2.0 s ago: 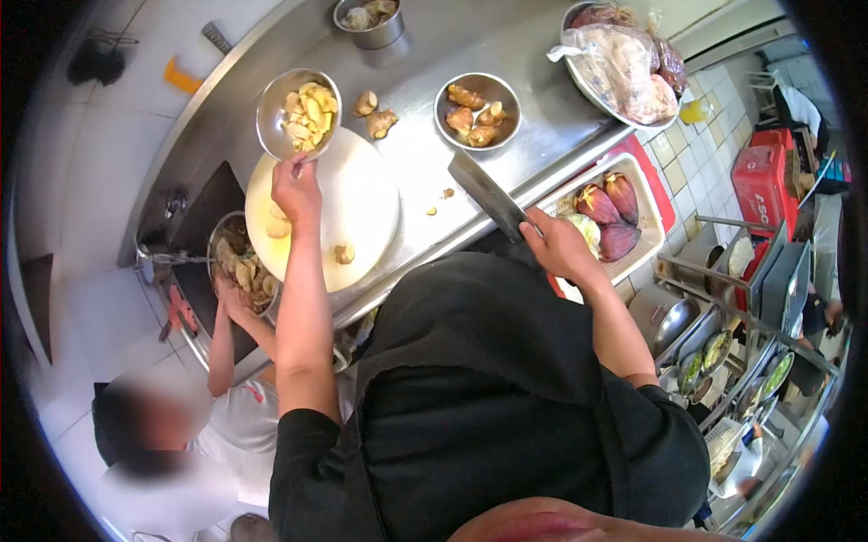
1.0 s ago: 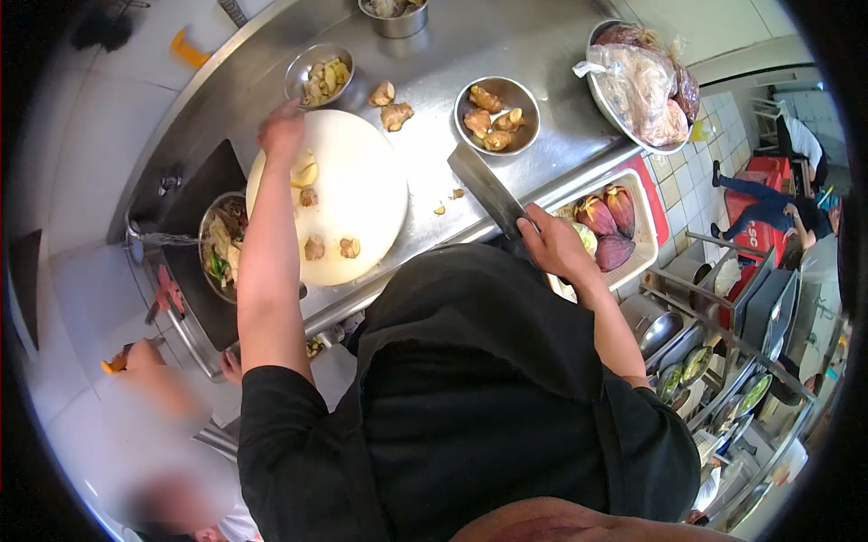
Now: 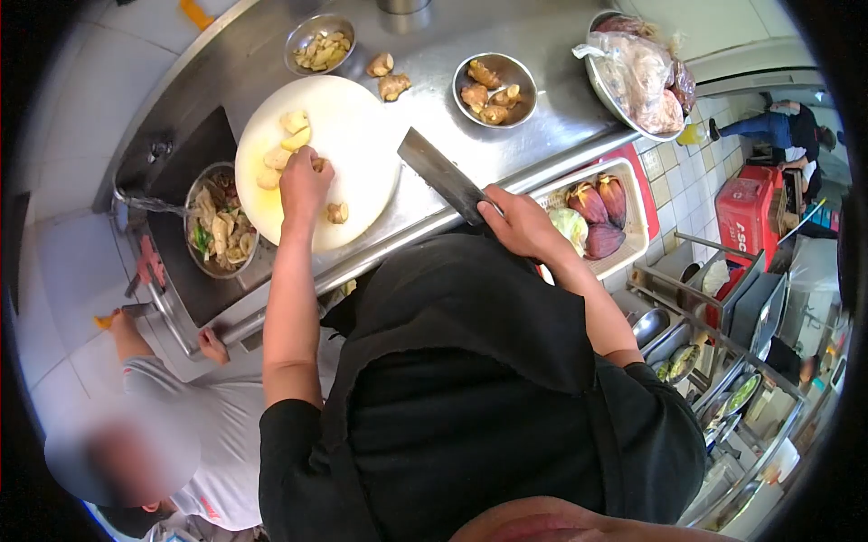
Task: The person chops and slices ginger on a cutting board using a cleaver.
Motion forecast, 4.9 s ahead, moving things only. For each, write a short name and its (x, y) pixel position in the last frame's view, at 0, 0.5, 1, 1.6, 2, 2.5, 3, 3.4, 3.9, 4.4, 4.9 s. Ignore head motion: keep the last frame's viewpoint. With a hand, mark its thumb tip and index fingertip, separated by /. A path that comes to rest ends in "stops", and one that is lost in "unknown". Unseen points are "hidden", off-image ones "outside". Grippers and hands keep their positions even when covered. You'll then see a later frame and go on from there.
steel cleaver: (445, 176) (447, 179) (442, 176) (442, 175) (442, 175) (432, 172) (382, 181) (378, 179) (366, 167) (379, 182) (374, 178)
small ginger knob: (317, 163) (333, 118) (339, 131) (337, 135) (324, 153) (350, 172) stops
left hand: (326, 158)/(313, 142) (344, 116)/(303, 79) (350, 132)/(310, 91) (347, 137)/(310, 97) (332, 154)/(305, 125) (358, 183)/(346, 163) (361, 182)/(349, 168) stops
right hand: (484, 203)/(490, 200) (485, 206)/(489, 202) (480, 202)/(484, 198) (480, 200)/(485, 196) (479, 200)/(485, 195) (473, 200)/(480, 195) (432, 208)/(435, 201) (434, 211)/(432, 201) (423, 197)/(415, 186) (440, 220)/(433, 205) (431, 215)/(424, 202)

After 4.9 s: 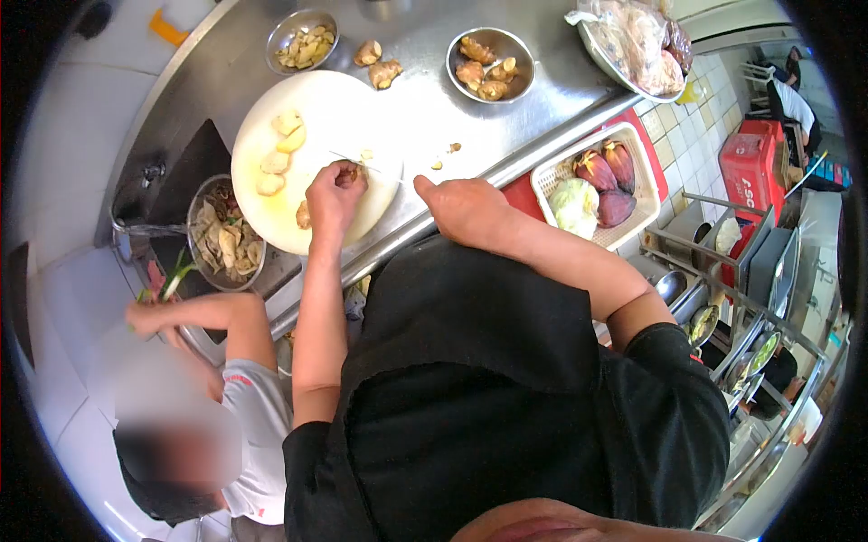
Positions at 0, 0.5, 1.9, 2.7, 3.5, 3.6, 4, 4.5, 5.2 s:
steel cleaver: (378, 169) (380, 167) (434, 139) (475, 138) (470, 140) (469, 140) (464, 139) (488, 142) (525, 119)
small ginger knob: (353, 173) (356, 173) (318, 174) (318, 174) (318, 174) (318, 174) (317, 167) (353, 136) hidden
left hand: (360, 174)/(351, 164) (359, 179)/(352, 165) (311, 192)/(290, 183) (292, 208)/(275, 204) (290, 207)/(275, 204) (291, 207)/(275, 204) (371, 181)/(330, 155) (369, 145)/(366, 138) (436, 93)/(434, 82)
right hand: (443, 201)/(433, 189) (441, 193)/(430, 180) (478, 170)/(479, 157) (506, 168)/(512, 162) (502, 167)/(505, 158) (501, 167)/(505, 158) (498, 168)/(504, 163) (516, 175)/(520, 170) (547, 159)/(551, 163)

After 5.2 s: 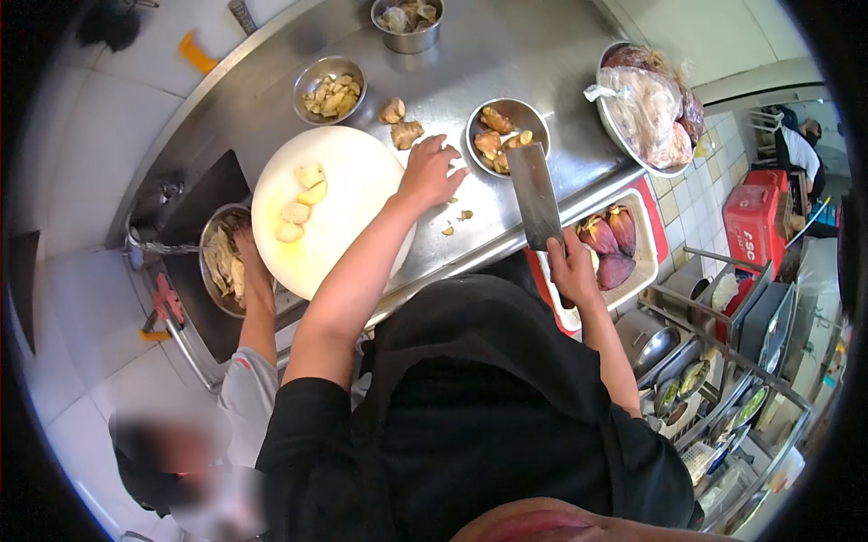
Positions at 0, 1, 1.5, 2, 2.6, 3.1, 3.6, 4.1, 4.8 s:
steel cleaver: (534, 198) (518, 193) (522, 203) (511, 190) (462, 219) (462, 234) (473, 234) (470, 233) (508, 216)
handful of ginger slices: (332, 96) (349, 94) (340, 98) (328, 129) (351, 227) (348, 233) stops
left hand: (454, 163)/(453, 151) (359, 101)/(354, 72) (351, 82)/(344, 73) (333, 113)/(323, 101) (353, 218)/(332, 206) (333, 235)/(327, 219) (352, 305)/(346, 307) (346, 285)/(341, 289) (342, 91)/(333, 71)
right hand: (551, 239)/(554, 242) (536, 233)/(540, 235) (539, 245)/(545, 249) (534, 231)/(538, 236) (501, 251)/(507, 246) (498, 264)/(505, 259) (508, 265)/(512, 259) (505, 262)/(508, 254) (534, 256)/(537, 250)

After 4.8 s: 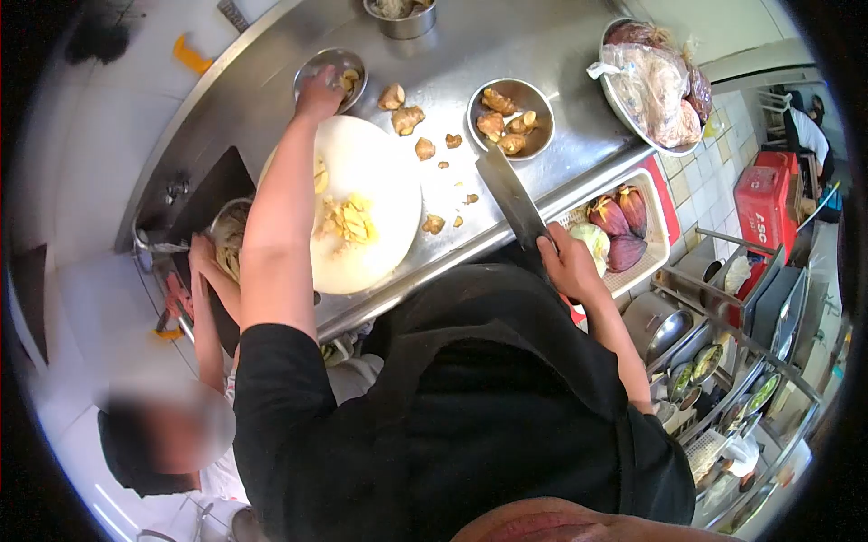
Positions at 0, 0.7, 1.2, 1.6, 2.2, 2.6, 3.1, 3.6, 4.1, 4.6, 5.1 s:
steel cleaver: (513, 199) (513, 189) (503, 199) (442, 215) (410, 208) (399, 209) (388, 200) (386, 196) (389, 207) stops
handful of ginger slices: (349, 220) (349, 220) (349, 220) (361, 209) (366, 250) stops
small bunch of cut ginger: (347, 83) (363, 93) (361, 168) (373, 193) (379, 195) (380, 196) (381, 197) (382, 198) hidden hidden hidden
left hand: (339, 81)/(329, 61) (378, 79)/(364, 90) (370, 161)/(359, 160) (370, 208)/(359, 186) (372, 200)/(371, 190) (373, 198)/(371, 191) (372, 198)/(370, 192) (372, 196)/(371, 190) (373, 198)/(370, 193) stops
right hand: (541, 239)/(544, 233) (540, 233)/(544, 232) (532, 237)/(536, 237) (481, 246)/(487, 238) (455, 240)/(458, 231) (453, 243)/(453, 233) (444, 233)/(441, 222) (441, 227)/(437, 216) (447, 241)/(443, 232) (448, 243)/(444, 231) (443, 235)/(441, 224)

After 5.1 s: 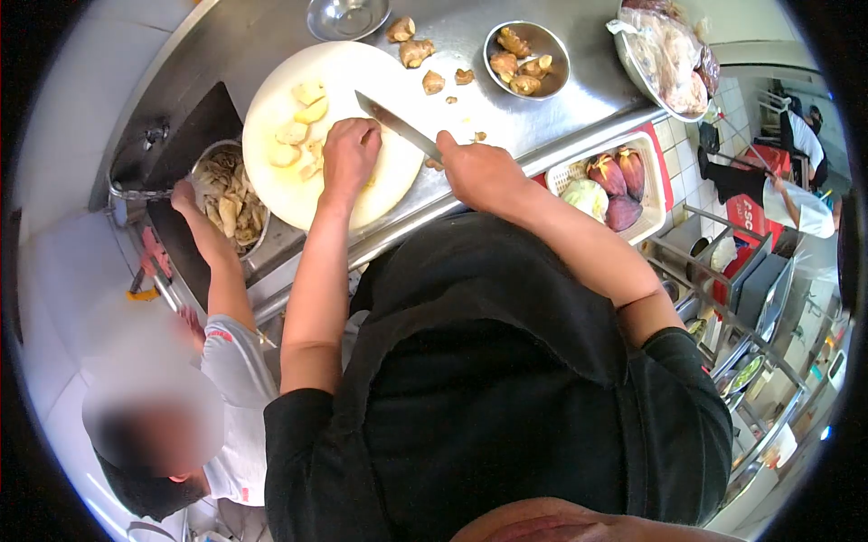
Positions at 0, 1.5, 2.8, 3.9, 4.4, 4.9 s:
steel cleaver: (400, 126) (404, 125) (400, 116) (422, 115) (410, 129) (402, 131)
left hand: (376, 128)/(373, 125) (374, 126)/(371, 120) (370, 130)/(368, 127) (387, 147)/(385, 134) (397, 138)/(394, 133) (397, 137)/(394, 132)
right hand: (457, 163)/(455, 152) (460, 164)/(457, 152) (452, 156)/(455, 143) (465, 150)/(471, 138) (459, 161)/(460, 150) (459, 167)/(453, 154)

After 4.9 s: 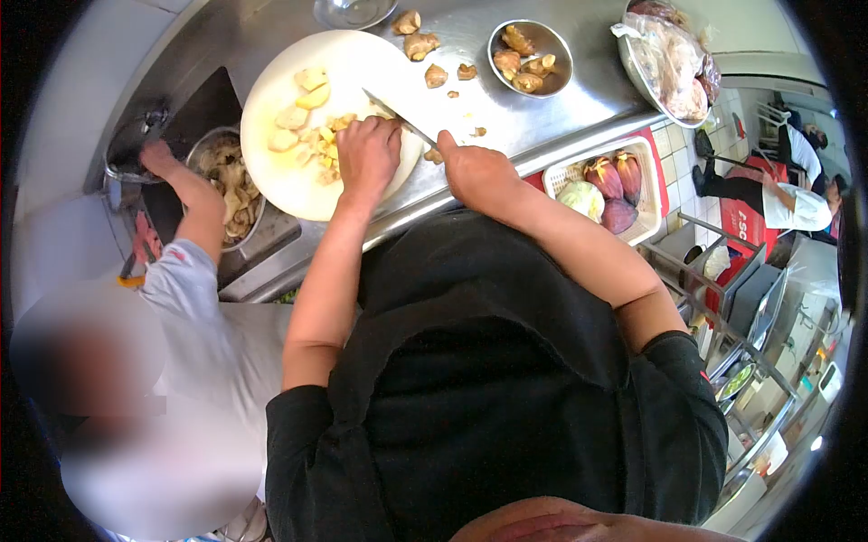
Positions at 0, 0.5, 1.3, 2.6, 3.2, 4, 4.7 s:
steel cleaver: (404, 121) (393, 114) (408, 120) (428, 117) (405, 8) (421, 106) (427, 132)
handful of ginger slices: (324, 149) (353, 147) (349, 151) (349, 151) (349, 151) (352, 155) (359, 160)
small bunch of cut ginger: (380, 112) (381, 114) (384, 118) (387, 106) outside (357, 11) (357, 11)
left hand: (398, 127)/(395, 122) (357, 146)/(350, 126) (331, 87)/(327, 82) (383, 115)/(380, 89) outside (352, 134)/(352, 113) (377, 121)/(381, 113)
right hand: (459, 159)/(454, 146) (443, 149)/(444, 138) (468, 159)/(467, 145) (468, 138)/(470, 131) (430, 19)/(435, 14) (468, 139)/(470, 123) (469, 173)/(469, 154)

